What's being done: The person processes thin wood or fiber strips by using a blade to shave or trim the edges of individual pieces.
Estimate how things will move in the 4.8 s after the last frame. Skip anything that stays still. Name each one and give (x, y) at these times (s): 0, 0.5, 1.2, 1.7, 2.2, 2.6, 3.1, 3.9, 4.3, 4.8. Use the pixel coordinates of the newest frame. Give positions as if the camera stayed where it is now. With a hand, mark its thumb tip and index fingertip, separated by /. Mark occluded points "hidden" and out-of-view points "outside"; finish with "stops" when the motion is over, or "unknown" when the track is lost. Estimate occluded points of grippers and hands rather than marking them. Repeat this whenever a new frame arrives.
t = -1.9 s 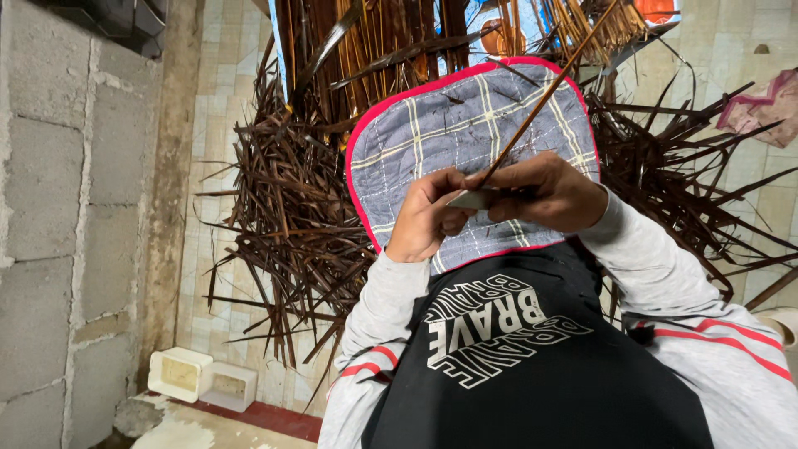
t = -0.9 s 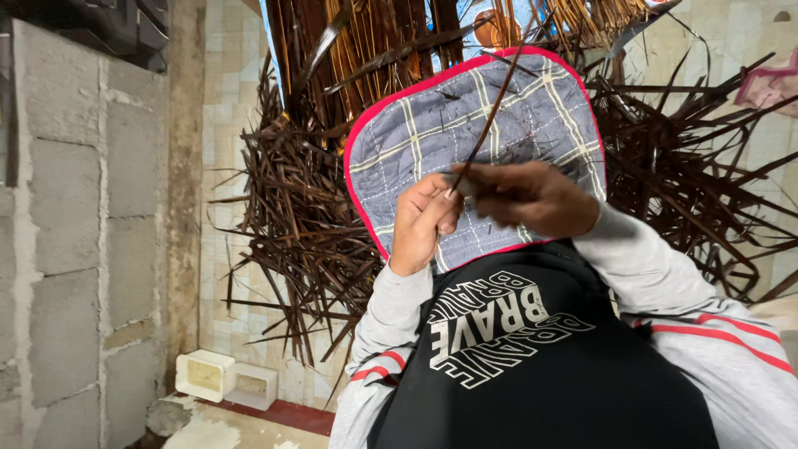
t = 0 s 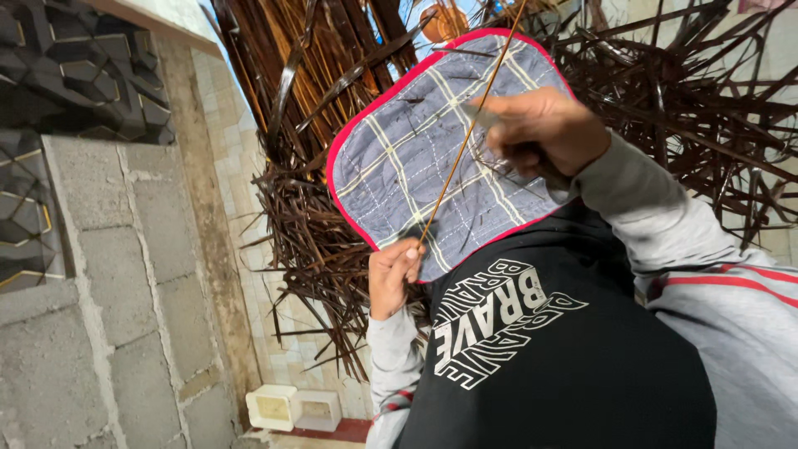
small knife with pale handle: (496, 128) (541, 96) (498, 164) (458, 204) (480, 168) (467, 213) (469, 201) (496, 159) (536, 121) (575, 99)
thin golden-brown palm rib: (474, 125) (475, 125) (396, 129) (470, 135) (472, 129) (515, 121) (502, 111) (490, 120) (490, 134) (481, 157)
left hand: (414, 249)/(423, 249) (391, 272)/(400, 275) (388, 215)/(393, 203) (432, 201)/(440, 194) (430, 209)/(441, 203) (435, 208)/(442, 198) (431, 215)/(436, 206) (410, 243)/(414, 233) (388, 262)/(390, 252) (362, 279)/(362, 268)
right hand: (496, 134)/(470, 108) (528, 96)/(502, 66) (496, 161)/(483, 149) (452, 210)/(430, 185) (479, 175)/(459, 155) (459, 213)/(449, 215) (464, 201)/(446, 185) (487, 158)/(481, 162) (527, 111)/(515, 87) (572, 84)/(551, 65)

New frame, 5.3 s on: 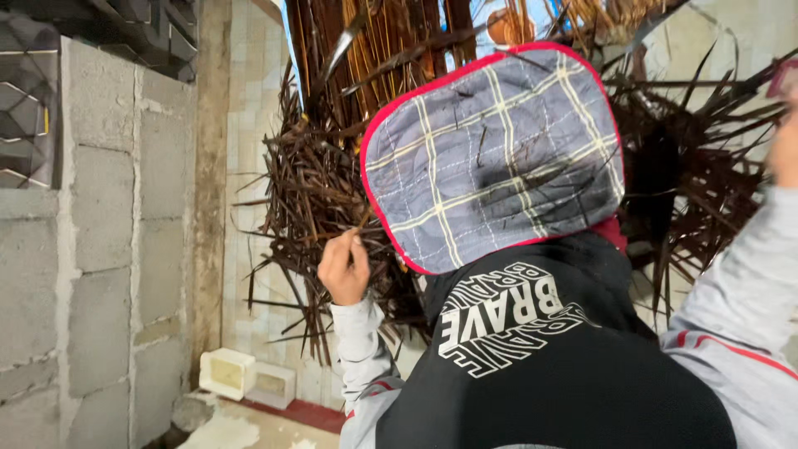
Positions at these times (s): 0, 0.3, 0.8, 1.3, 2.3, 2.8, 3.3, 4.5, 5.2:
small knife with pale handle: (577, 155) (548, 171) (483, 205) (503, 202) (584, 148) (654, 127) (533, 187) (513, 233) (535, 212)
thin golden-brown palm rib: (430, 206) (450, 135) (511, 119) (543, 108) (528, 148) (500, 176) (431, 196) (599, 127) (532, 149)
left hand: (353, 236)/(355, 229) (399, 220)/(403, 212) (456, 197)/(458, 189) (459, 210)/(465, 199) (424, 257)/(431, 252) (391, 266)/(399, 265) (368, 210)/(369, 198) (478, 210)/(486, 198) (474, 237)/(484, 238)
right hand: (767, 65)/(765, 51) (548, 179)/(546, 138) (478, 206)/(467, 174) (497, 200)/(483, 175) (588, 138)/(568, 110) (656, 113)/(645, 71) (512, 186)/(511, 166) (503, 227)/(491, 182) (521, 201)/(510, 172)

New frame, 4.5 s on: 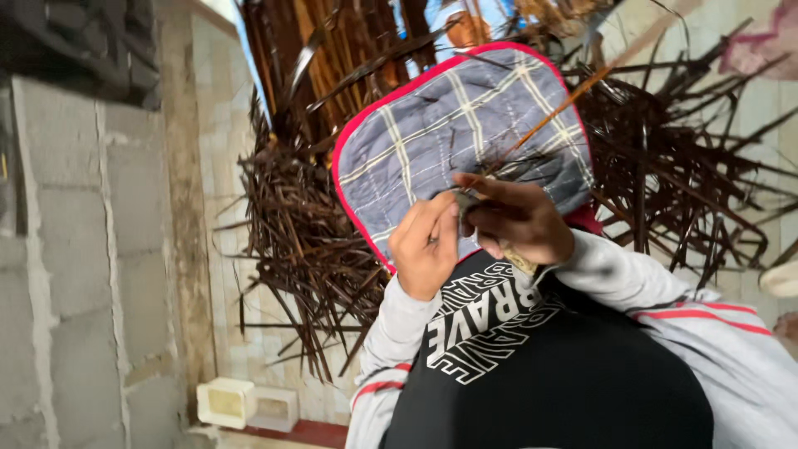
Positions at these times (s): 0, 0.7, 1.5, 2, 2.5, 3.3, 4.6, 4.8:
small knife with pale handle: (486, 224) (506, 202) (499, 201) (495, 200) (490, 216) (505, 211) (530, 187) (509, 204)
thin golden-brown palm rib: (555, 112) (497, 141) (466, 160) (509, 134) (485, 137) (515, 136) (516, 133) (504, 136)
left hand: (449, 205)/(456, 192) (451, 233)/(460, 233) (412, 267)/(419, 269) (452, 228)/(459, 229) (442, 239)/(452, 239) (443, 240)/(451, 231) (423, 252)/(429, 240) (430, 229)/(435, 215)
right hand: (477, 220)/(460, 177) (492, 193)/(478, 165) unknown

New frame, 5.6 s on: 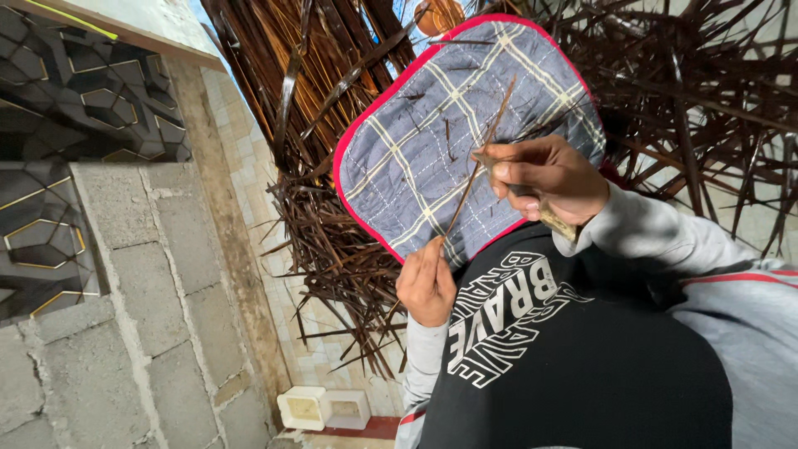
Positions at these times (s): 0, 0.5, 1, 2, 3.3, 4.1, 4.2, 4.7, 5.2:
small knife with pale handle: (517, 188) (585, 133) (475, 217) (523, 174) (486, 227) (599, 114) (566, 143) (568, 133) (545, 172)
thin golden-brown palm rib: (480, 160) (433, 148) (486, 131) (492, 154) (484, 124) (410, 171) (416, 186) (410, 214) (382, 230)
left hand: (436, 248)/(442, 239) (411, 241)/(412, 227) (449, 216)/(454, 217) (456, 247)/(463, 243) (444, 227)/(453, 228) (397, 246)/(397, 236) (400, 241)/(400, 231) (388, 232)/(388, 218) (438, 214)/(415, 215)
right hand: (501, 171)/(481, 143) (587, 113)/(579, 75) (473, 225)/(449, 199) (513, 162)/(499, 155) (473, 220)/(451, 197) (636, 67)/(586, 73) (591, 111)/(558, 104) (553, 133)/(551, 118) (534, 186)/(521, 163)

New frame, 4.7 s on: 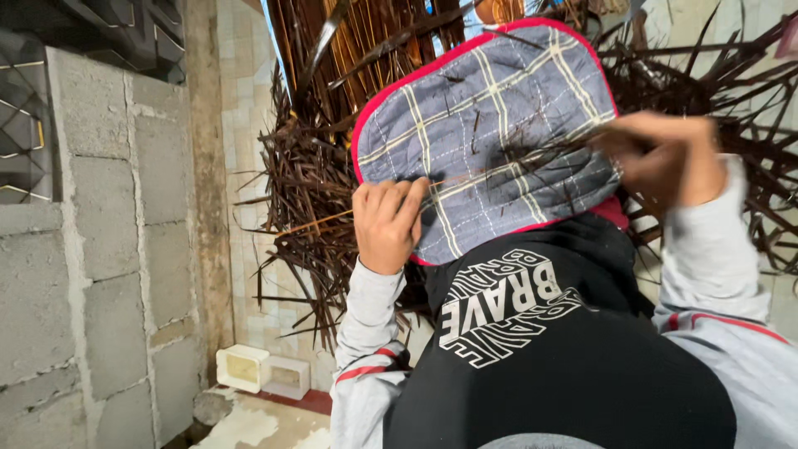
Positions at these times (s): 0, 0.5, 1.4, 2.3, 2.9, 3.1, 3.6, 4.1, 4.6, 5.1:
small knife with pale handle: (617, 143) (584, 176) outside (626, 22) (540, 156) (538, 153) stops
thin golden-brown palm rib: (443, 185) (408, 194) outside hidden hidden hidden hidden hidden hidden hidden
left hand: (421, 195)/(423, 182) (472, 190)/(449, 186) (321, 231)/(310, 225) (394, 169)/(387, 156) (455, 54)/(450, 43) (454, 51)/(447, 42) (441, 31)/(438, 27) (414, 39)/(405, 37) (414, 42)/(403, 55) (400, 38)/(398, 42)
right hand: (602, 140)/(604, 125) (568, 187)/(563, 162) outside (609, 19)/(600, 23) (537, 156)/(532, 115) (532, 165)/(538, 112) (533, 160)/(529, 120) (532, 156)/(523, 126) (530, 156)/(520, 133) (534, 153)/(526, 130)

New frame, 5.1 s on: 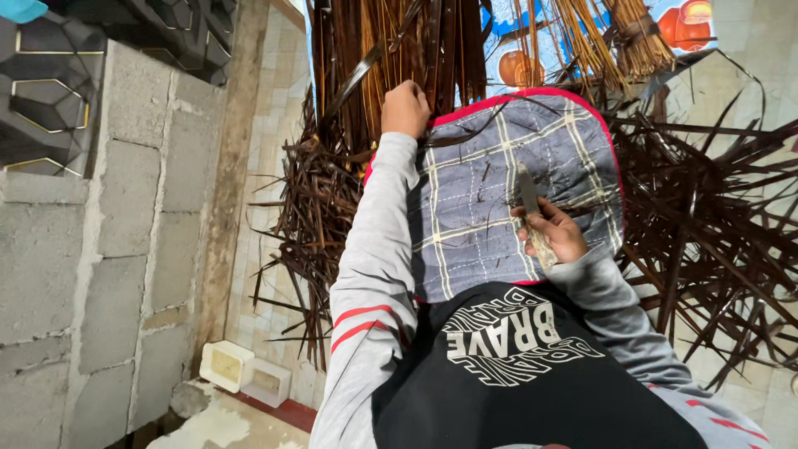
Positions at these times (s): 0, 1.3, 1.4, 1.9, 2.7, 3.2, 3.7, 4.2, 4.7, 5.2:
small knife with pale handle: (532, 216) (427, 125) (426, 131) (390, 128) (441, 179) (455, 188) (460, 190) (463, 169) (570, 105) (675, 74)
long dark brown palm leaf: hidden (226, 143) (229, 145) (213, 213) (333, 118) (402, 97) (456, 104) (535, 98) (561, 121) (565, 116)
left hand: (421, 94)/(419, 97) (384, 135)/(381, 143) (386, 138)/(384, 142) (377, 159)/(379, 162) (392, 187)/(400, 175) (423, 180)/(427, 169) (423, 182)/(419, 164) (457, 192)/(456, 176) (422, 227)/(424, 210) (357, 240)/(356, 230)
right hand: (530, 219)/(526, 196) (424, 138)/(426, 113) (421, 143)/(422, 116) (415, 140)/(399, 123) (446, 191)/(437, 168) (466, 204)/(461, 184) (476, 209)/(466, 187) (476, 191)/(471, 172) (568, 134)/(574, 123) (660, 107)/(680, 91)

